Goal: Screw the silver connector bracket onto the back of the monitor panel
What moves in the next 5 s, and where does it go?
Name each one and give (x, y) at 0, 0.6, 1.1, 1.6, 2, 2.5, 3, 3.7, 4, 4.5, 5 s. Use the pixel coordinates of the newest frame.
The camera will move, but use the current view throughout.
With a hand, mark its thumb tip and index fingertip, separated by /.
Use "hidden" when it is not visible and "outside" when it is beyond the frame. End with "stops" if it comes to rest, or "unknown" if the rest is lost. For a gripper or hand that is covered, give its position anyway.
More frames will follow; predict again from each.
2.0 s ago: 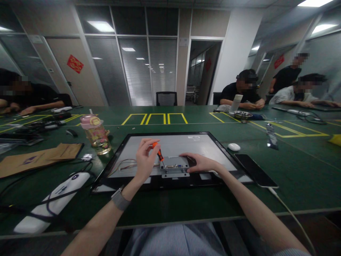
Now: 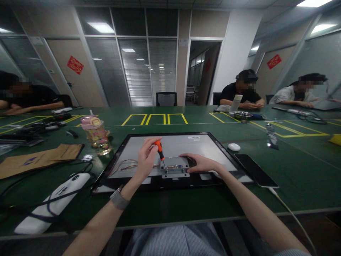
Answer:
left hand: (158, 146)/(162, 140) (158, 149)/(163, 141) (163, 149)/(165, 139) (167, 154)/(168, 145) (165, 153)/(168, 142) (166, 154)/(168, 142) (166, 154)/(169, 142) (166, 154)/(169, 139) stops

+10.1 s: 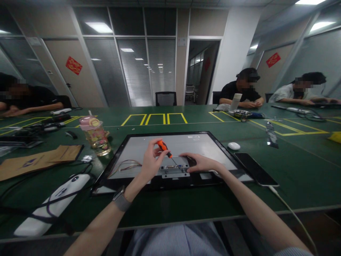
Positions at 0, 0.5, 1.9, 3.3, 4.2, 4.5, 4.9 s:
orange and black screwdriver: (167, 152) (171, 154) (179, 153) stops
left hand: (167, 152)/(162, 140) (171, 154)/(167, 144) (176, 143)/(182, 138) (178, 147)/(183, 138) (180, 148)/(184, 141) (177, 145)/(184, 142) (178, 148)/(185, 140)

